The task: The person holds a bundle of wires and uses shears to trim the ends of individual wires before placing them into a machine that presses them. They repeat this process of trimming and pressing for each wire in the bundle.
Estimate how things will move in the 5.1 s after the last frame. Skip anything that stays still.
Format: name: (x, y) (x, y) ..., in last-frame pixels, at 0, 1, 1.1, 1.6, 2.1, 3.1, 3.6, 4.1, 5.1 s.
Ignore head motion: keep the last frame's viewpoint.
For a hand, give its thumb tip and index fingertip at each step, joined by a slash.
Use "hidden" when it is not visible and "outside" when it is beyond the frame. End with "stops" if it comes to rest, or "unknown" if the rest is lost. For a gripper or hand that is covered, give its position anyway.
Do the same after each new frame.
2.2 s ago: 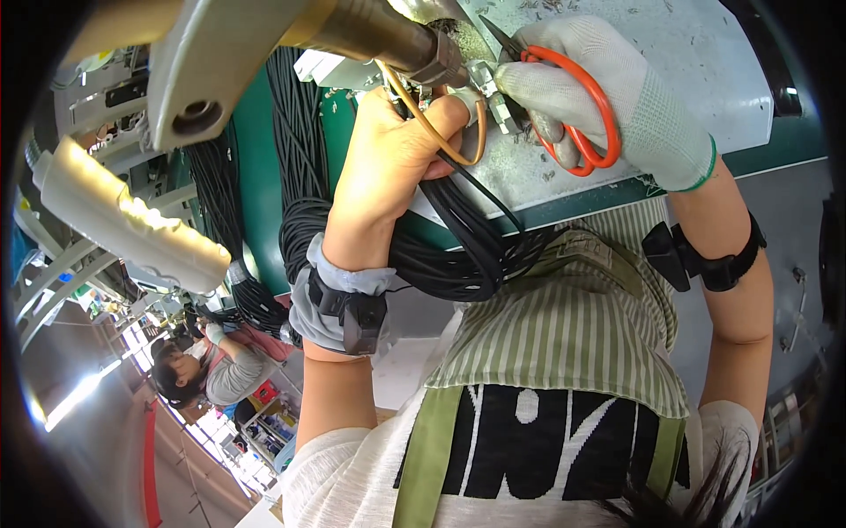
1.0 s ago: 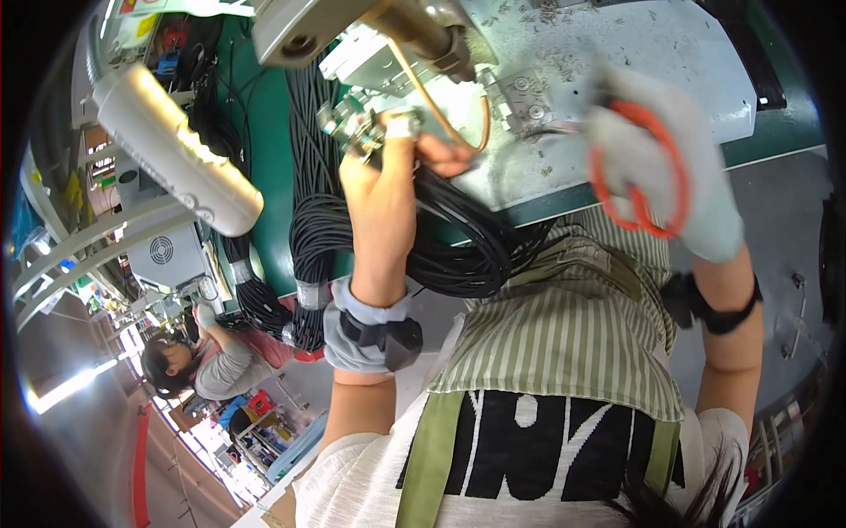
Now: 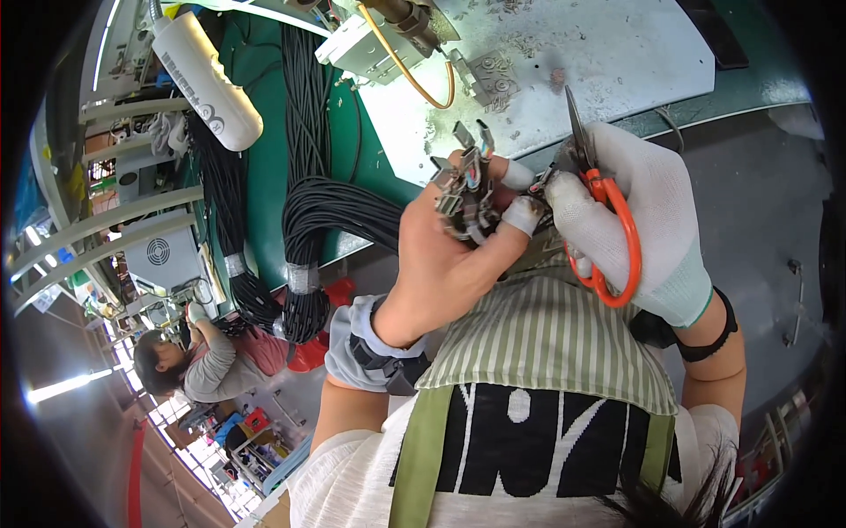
orange-handled shears: (598, 195) (574, 232) (571, 233) (566, 233) (518, 66) (513, 62) (637, 86) (589, 178) (577, 196)
bundle of black cables with metal connectors: (370, 214) (361, 213) (359, 212) (349, 205) (424, 232) (419, 223) (422, 231) (363, 209) (347, 205)
left hand: (517, 197)/(518, 182) (507, 202)/(493, 167) (508, 200)/(492, 168) (470, 171)/(455, 163) (447, 83)/(437, 87) (444, 84)/(447, 89) (417, 150)/(430, 135) (506, 220)/(500, 179) (490, 196)/(479, 172)
right hand: (561, 186)/(573, 173) (538, 230)/(541, 213) (538, 226)/(539, 207) (530, 214)/(549, 212) (477, 56)/(501, 81) (470, 57)/(487, 72) (597, 79)/(610, 80) (550, 177)/(537, 187) (538, 187)/(551, 169)

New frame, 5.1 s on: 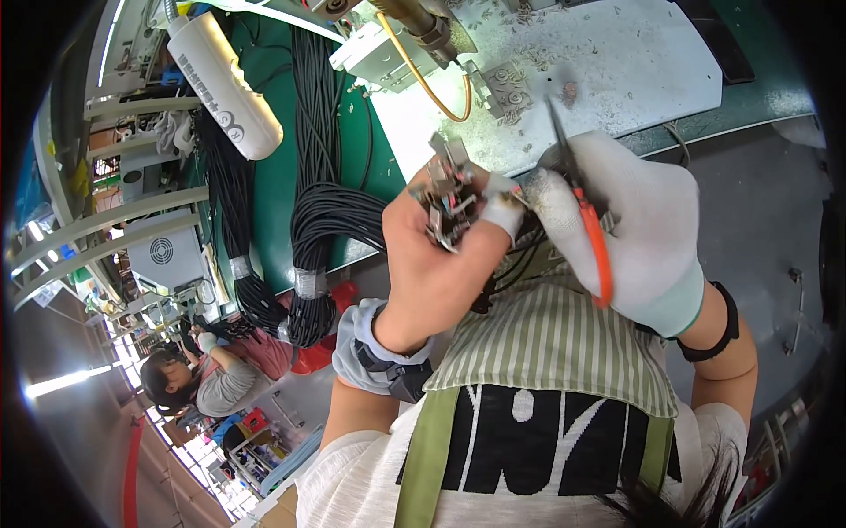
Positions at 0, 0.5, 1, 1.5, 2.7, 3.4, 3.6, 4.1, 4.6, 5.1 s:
orange-handled shears: (586, 211) (564, 234) (582, 249) (567, 257) (562, 99) (523, 71) (525, 70) (540, 79) (589, 189) (592, 207)
bundle of black cables with metal connectors: (364, 215) (370, 222) (367, 220) (364, 219) (430, 253) (435, 227) (435, 223) (430, 240) (380, 213) (364, 216)
left hand: (503, 209)/(493, 186) (504, 204)/(507, 187) (521, 220)/(502, 178) (505, 182)/(487, 167) (437, 105)/(435, 113) (461, 100)/(455, 105) (464, 93)/(460, 88) (434, 98)/(439, 103) (508, 245)/(511, 209) (503, 211)/(484, 185)
right hand: (549, 202)/(561, 185) (567, 205)/(561, 165) (553, 237)/(559, 216) (539, 240)/(543, 216) (524, 100)/(548, 118) (483, 69)/(499, 82) (486, 66)/(498, 76) (499, 75)/(515, 97) (553, 171)/(558, 167) (555, 200)/(568, 204)

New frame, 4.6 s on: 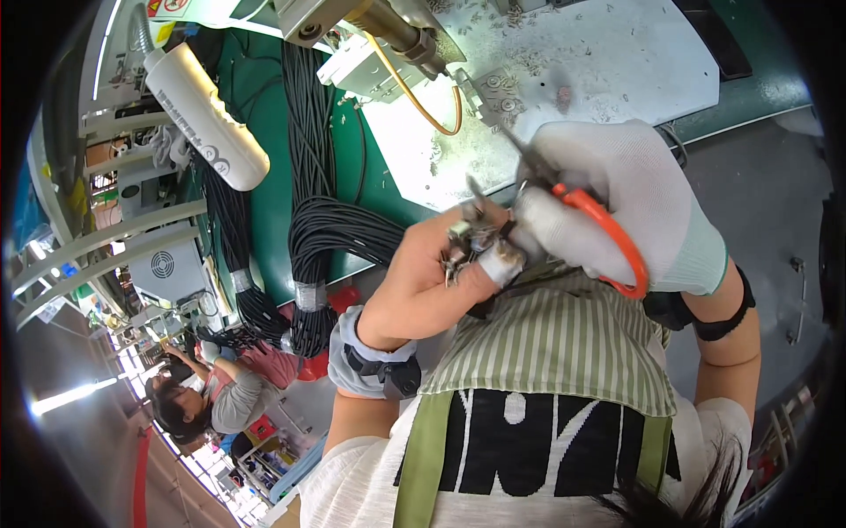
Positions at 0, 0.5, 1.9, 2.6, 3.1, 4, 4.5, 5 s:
orange-handled shears: (579, 205) (583, 222) (555, 241) (518, 83) (518, 82) (624, 118) (587, 201) (599, 232)
bundle of black cables with metal connectors: (373, 232) (356, 238) (357, 240) (421, 250) (421, 241) (430, 263) (365, 234) (366, 240)
left hand: (501, 259)/(502, 223) (494, 227)/(474, 203) (500, 199)/(484, 170) (450, 107)/(436, 117) (451, 105)/(440, 118) (416, 165)/(430, 166) (496, 231)/(491, 208) (499, 262)/(502, 229)
right hand: (541, 189)/(548, 182) (545, 216)/(558, 219) (523, 227)/(536, 211) (471, 76)/(497, 98) (469, 79)/(492, 97) (587, 106)/(603, 110) (538, 200)/(552, 221) (549, 220)/(567, 257)

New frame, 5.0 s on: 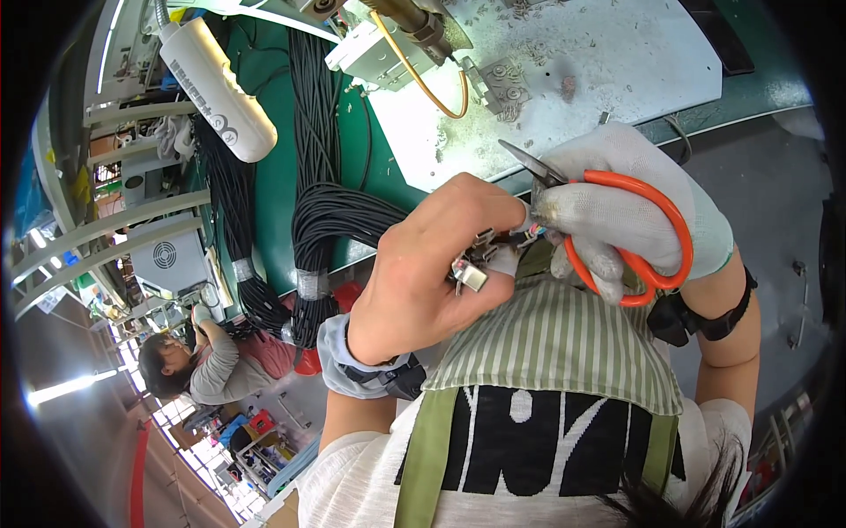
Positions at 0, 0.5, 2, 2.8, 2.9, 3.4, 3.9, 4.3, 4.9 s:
orange-handled shears: (608, 211) (558, 223) (572, 231) (525, 71) (526, 71) (523, 75) (625, 92) (592, 202) (576, 204)
bundle of black cables with metal connectors: (370, 218) (351, 213) (351, 216) (417, 229) (416, 227) (413, 228) (428, 253) (370, 216) (357, 212)
left hand: (506, 246)/(510, 209) (495, 227)/(475, 199) (471, 174)/(461, 165) (460, 86)/(448, 91) (460, 88)/(449, 93) (451, 93)/(443, 107) (444, 162)/(453, 161) (518, 248)/(513, 209) (498, 201)/(479, 182)
right hand: (558, 196)/(575, 238) (540, 199)/(541, 179) (534, 210)/(555, 210) (479, 59)/(500, 82) (481, 60)/(500, 80) (478, 65)/(499, 83) (586, 96)/(599, 93) (541, 192)/(560, 215) (537, 189)/(547, 189)

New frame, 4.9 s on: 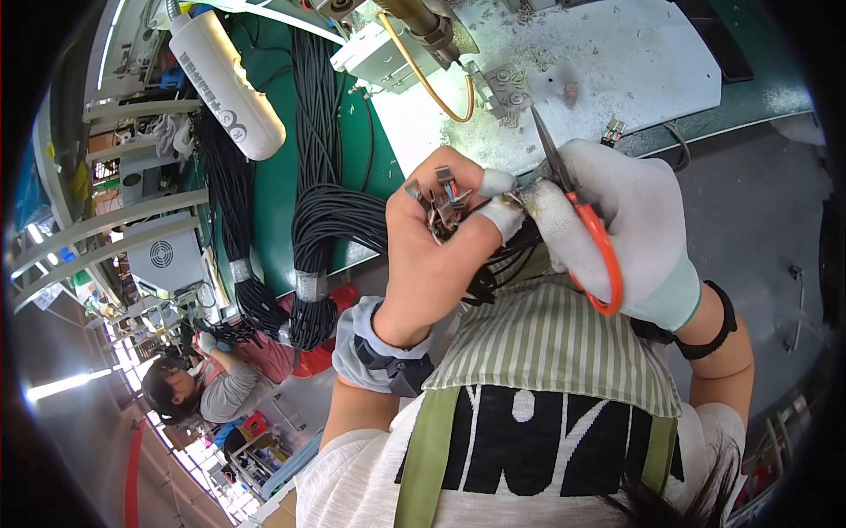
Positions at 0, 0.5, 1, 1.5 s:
orange-handled shears: (582, 214) (556, 230) (575, 245) (570, 236)
left hand: (505, 209)/(487, 190) (515, 195)/(494, 179) (526, 209)/(523, 192) (516, 193)/(502, 177)
right hand: (544, 198)/(554, 198) (555, 206)/(557, 176) (552, 233)/(561, 218) (545, 214)/(548, 203)

